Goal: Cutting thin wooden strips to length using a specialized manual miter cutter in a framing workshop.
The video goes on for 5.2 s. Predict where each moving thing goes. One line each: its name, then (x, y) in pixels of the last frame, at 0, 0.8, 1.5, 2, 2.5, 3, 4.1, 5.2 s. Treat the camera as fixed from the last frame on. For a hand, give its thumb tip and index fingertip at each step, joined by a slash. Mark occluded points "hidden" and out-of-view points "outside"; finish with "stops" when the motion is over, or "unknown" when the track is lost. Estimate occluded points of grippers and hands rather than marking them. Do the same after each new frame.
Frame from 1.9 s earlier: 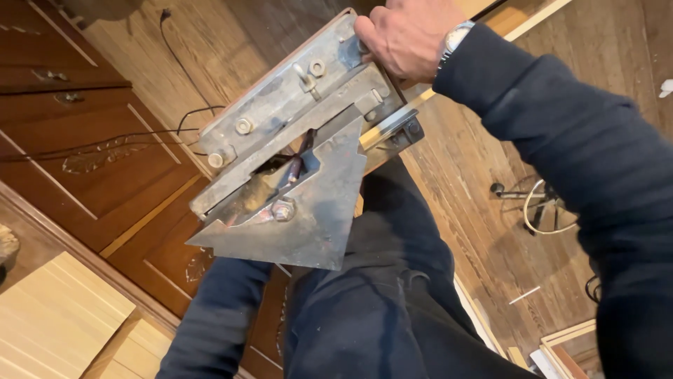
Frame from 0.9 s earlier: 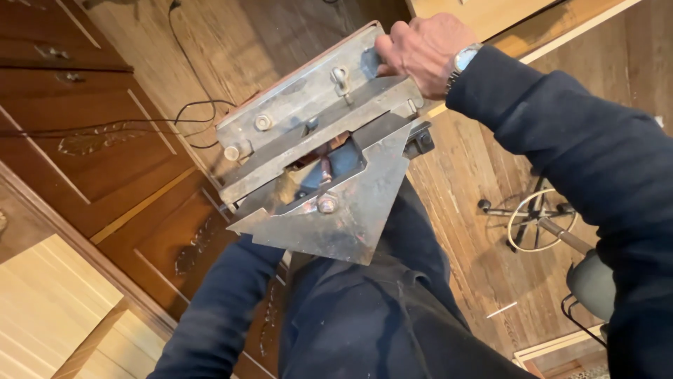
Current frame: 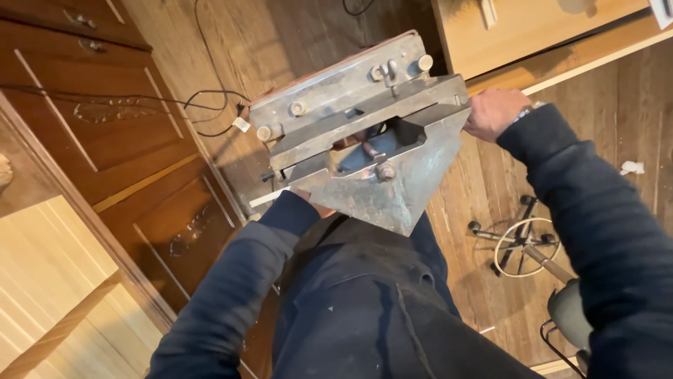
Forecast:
long thin wooden strip: (531, 89) (527, 96) (536, 99) (573, 91) (578, 88) (542, 108) (504, 91) (468, 86)
left hand: (345, 190)/(350, 178) (273, 201)/(275, 195) (244, 218)/(241, 211) (253, 212)/(252, 210) (293, 197)/(288, 208) (297, 197)/(290, 207) (291, 174)/(282, 192) (288, 188)/(282, 201)
right hand: (462, 123)/(476, 117) (480, 132)/(483, 127) (500, 124)/(495, 121) (555, 119)/(559, 114) (579, 122)/(583, 117) (557, 150)/(561, 145) (464, 154)/(469, 152) (440, 136)/(442, 131)

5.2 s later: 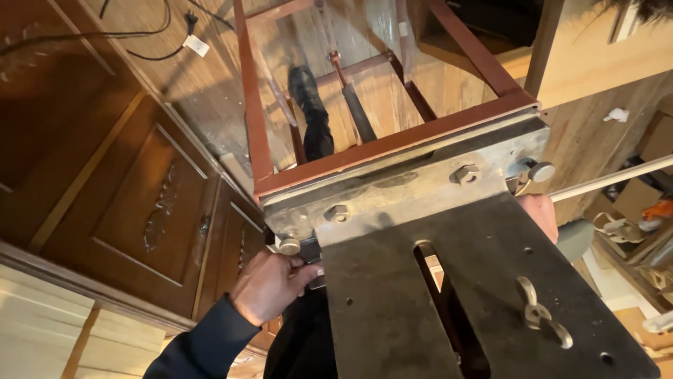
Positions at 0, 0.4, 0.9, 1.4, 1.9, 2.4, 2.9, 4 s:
long thin wooden strip: (573, 191) (582, 191) (587, 200) (580, 192) (629, 161) outside outside (467, 203)
left hand: (316, 270)/(306, 276) (312, 271)/(298, 281) (281, 238)/(306, 238) (319, 272)/(309, 269) (340, 256)/(313, 265) (302, 285)/(291, 282) (307, 313)/(282, 313) (362, 262)/(342, 261)
right hand: (502, 208)/(507, 206) (497, 214)/(507, 210) (522, 209)/(527, 199) (518, 198)/(522, 185) (510, 173)/(513, 161) (512, 154)/(514, 143) (516, 151)/(519, 140) (522, 142)/(525, 133)

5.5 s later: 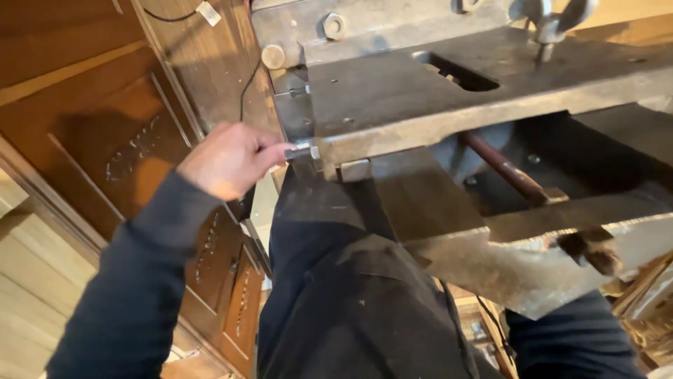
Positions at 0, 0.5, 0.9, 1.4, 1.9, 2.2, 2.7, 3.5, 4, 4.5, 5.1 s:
long thin wooden strip: (298, 146) (322, 169) (337, 160) (360, 140) (377, 116) (377, 109) (615, 95) (584, 110) (594, 116) stops
left hand: (287, 152)/(275, 162) (304, 184)/(283, 173) (325, 173)/(298, 177) (328, 150)/(295, 156) (323, 129)/(293, 151) (314, 121)/(283, 144) (299, 148)/(276, 165) (309, 150)/(285, 168) (316, 151)/(297, 167) (309, 153)/(293, 168) (310, 155)/(303, 158)
right hand: (476, 140)/(478, 135) (469, 133)/(471, 130) (467, 134)/(469, 131) (467, 135)/(469, 133) (468, 128)/(470, 127) (473, 122)/(475, 122) (481, 126)/(482, 127) (505, 96)/(504, 99) (508, 107)/(512, 92) (492, 111)/(498, 98) (490, 107)/(502, 93)

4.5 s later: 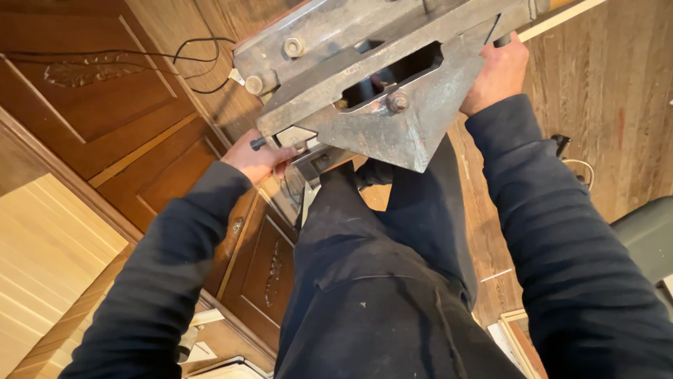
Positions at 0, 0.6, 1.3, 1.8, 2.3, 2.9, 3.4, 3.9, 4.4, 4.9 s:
long thin wooden strip: (549, 23) (554, 22) (560, 22) (556, 29) (561, 28) (569, 18) (580, 17) (569, 20) (560, 19) (558, 22)
short thin wooden strip: hidden hidden hidden hidden hidden (290, 162) (298, 153) (284, 154) (278, 161) (273, 162)
left hand: (296, 150)/(287, 167) (298, 152)/(293, 156) (299, 149)/(295, 155) (288, 166)/(292, 150) (284, 167)/(291, 156) (287, 155)/(285, 163) (298, 150)/(279, 173) (279, 157)/(277, 172) (267, 164)/(278, 172) (273, 171)/(270, 165)
right hand: (452, 61)/(456, 47) (450, 58)/(457, 41) (453, 57)/(457, 45) (437, 63)/(451, 46) (434, 68)/(448, 55) (443, 69)/(448, 62) (446, 66)/(455, 73) (446, 57)/(457, 64) (457, 52)/(460, 58) (456, 52)/(463, 63)

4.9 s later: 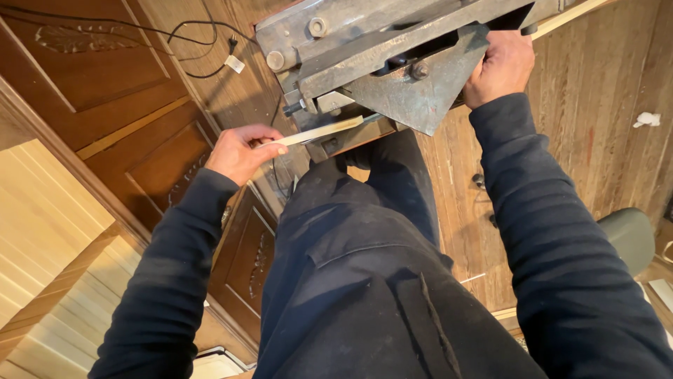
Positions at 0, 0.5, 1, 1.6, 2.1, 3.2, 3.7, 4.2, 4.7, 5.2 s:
long thin wooden strip: (568, 18) (559, 22) (558, 15) (560, 17) (551, 19) (552, 18) (576, 19) (571, 17) (576, 14) (570, 13)
short thin wooden strip: (282, 142) (296, 134) (307, 128) (310, 128) (308, 129) (311, 127) (313, 130) (313, 127) (311, 130) (260, 140)
left hand: (283, 151)/(278, 146) (293, 133)/(288, 142) (308, 127)/(288, 143) (310, 129)/(284, 144) (309, 130)/(282, 144) (313, 128)/(286, 144) (314, 130)/(287, 144) (315, 129)/(288, 143) (316, 128)/(288, 142) (274, 147)/(243, 144)
right hand: (470, 42)/(474, 54) (465, 45)/(474, 50) (469, 45)/(471, 42) (465, 47)/(468, 42) (468, 45)/(468, 35) (482, 39)/(481, 36) (470, 40)/(483, 55) (470, 45)/(477, 44) (471, 38)/(480, 51) (473, 34)/(482, 51)

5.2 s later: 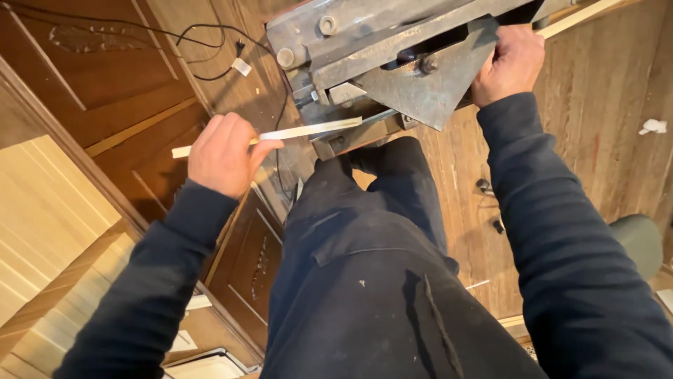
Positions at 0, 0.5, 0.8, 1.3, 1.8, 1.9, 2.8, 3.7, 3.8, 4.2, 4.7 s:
long thin wooden strip: (577, 18) (571, 24) (568, 26) (560, 28) (558, 25) (557, 25) (560, 24) (570, 22) (573, 21) (567, 24) (567, 25)
short thin wooden strip: (268, 137) (303, 131) (318, 128) (319, 127) (320, 128) (320, 127) (321, 125) (277, 131) (284, 128) (318, 128) (326, 127)
left hand: (282, 145)/(251, 141) (303, 130)/(276, 138) (319, 129)/(292, 140) (323, 126)/(310, 143) (324, 128)/(303, 149) (324, 128)/(302, 150) (324, 126)/(311, 145) (291, 139)/(255, 142) (296, 135)/(262, 141) (324, 125)/(293, 152) (331, 123)/(319, 134)
right hand: (481, 38)/(489, 55) (484, 42)/(489, 53) (483, 43)/(486, 53) (486, 40)/(489, 56) (485, 45)/(484, 39) (486, 45)/(484, 37) (482, 40)/(487, 57) (483, 36)/(495, 56) (483, 36)/(495, 55) (490, 40)/(497, 54) (492, 39)/(492, 49)

